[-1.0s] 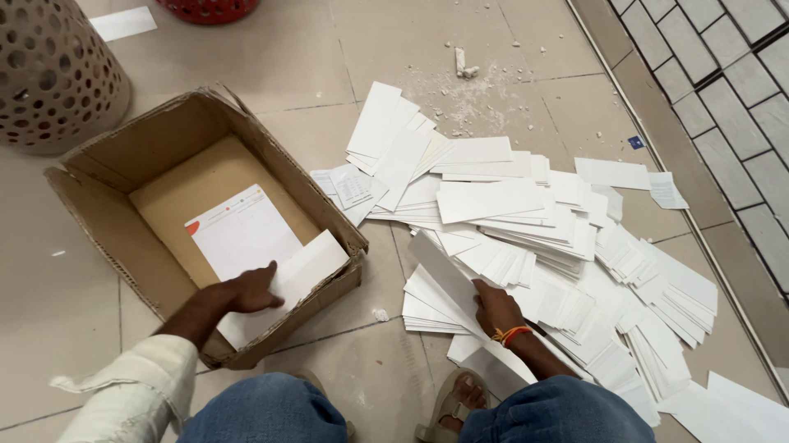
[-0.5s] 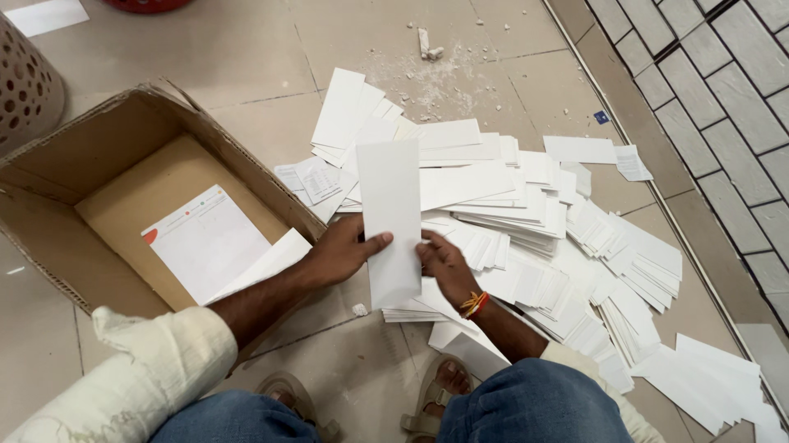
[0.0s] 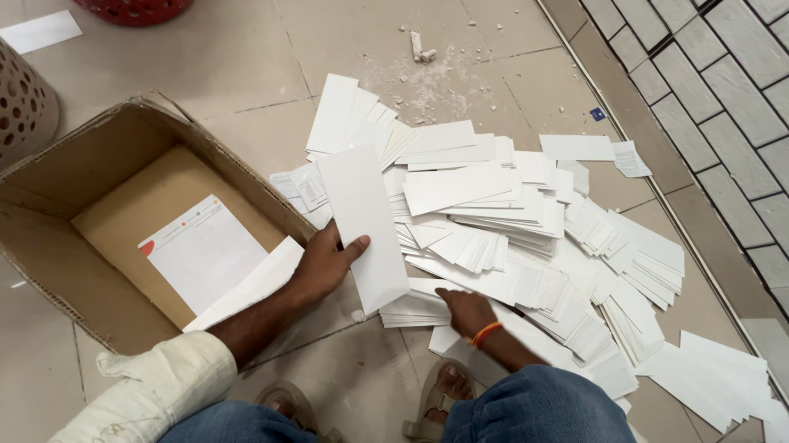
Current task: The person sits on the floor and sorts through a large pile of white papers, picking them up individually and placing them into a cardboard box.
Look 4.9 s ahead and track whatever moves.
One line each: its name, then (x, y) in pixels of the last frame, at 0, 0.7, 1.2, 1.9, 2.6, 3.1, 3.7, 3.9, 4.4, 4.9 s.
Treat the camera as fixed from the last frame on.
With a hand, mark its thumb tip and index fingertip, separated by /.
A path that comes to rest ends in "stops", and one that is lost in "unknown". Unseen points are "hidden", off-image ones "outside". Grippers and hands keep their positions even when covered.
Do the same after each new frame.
stack of white envelopes: (364, 229) (349, 223) (354, 226) (315, 207) (355, 241) (358, 241) (368, 248) (364, 253) (363, 243) (383, 147)
white envelope: hidden (422, 296) (415, 305) (449, 249) hidden hidden hidden hidden hidden hidden
white envelope: hidden hidden hidden hidden hidden hidden hidden (423, 307) (420, 299) (427, 157)
left hand: (367, 238)/(364, 231) (347, 236)/(338, 215) (349, 235)/(343, 211) (314, 212)/(292, 188) (344, 228)/(345, 216) (349, 224)/(349, 212) (360, 230)/(353, 217) (357, 233)/(355, 222) (357, 225)/(354, 213) (365, 126)/(352, 116)
right hand: (450, 308)/(443, 290) (415, 289)/(419, 262) (433, 309)/(426, 298) (453, 238)/(448, 230) (416, 320)/(421, 277) (425, 321)/(413, 298) (403, 265)/(397, 258) (402, 278)/(397, 259) (429, 296)/(423, 289) (441, 141)/(424, 147)

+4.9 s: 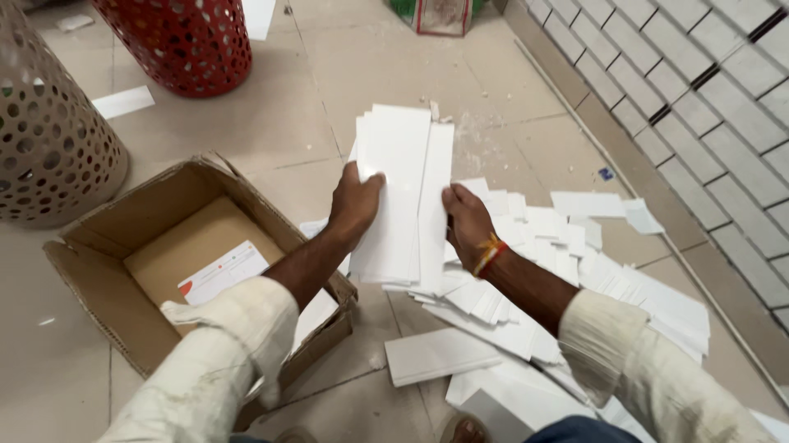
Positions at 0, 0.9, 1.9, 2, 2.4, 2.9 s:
stack of white envelopes: (394, 197) (383, 271) (378, 249) (379, 254) (375, 255) (370, 250)
white envelope: hidden hidden (433, 343) (433, 343) (433, 343) (440, 265)
left hand: (380, 179)/(368, 170) (380, 253)/(371, 243) (368, 232)/(365, 229) (367, 236)/(361, 233) (369, 240)/(361, 235) (364, 235)/(358, 231)
right hand: (447, 193)/(432, 197) (445, 361)/(432, 337) (404, 239)/(390, 234) (417, 247)/(407, 243) (440, 366)/(430, 326) (450, 264)/(447, 261)

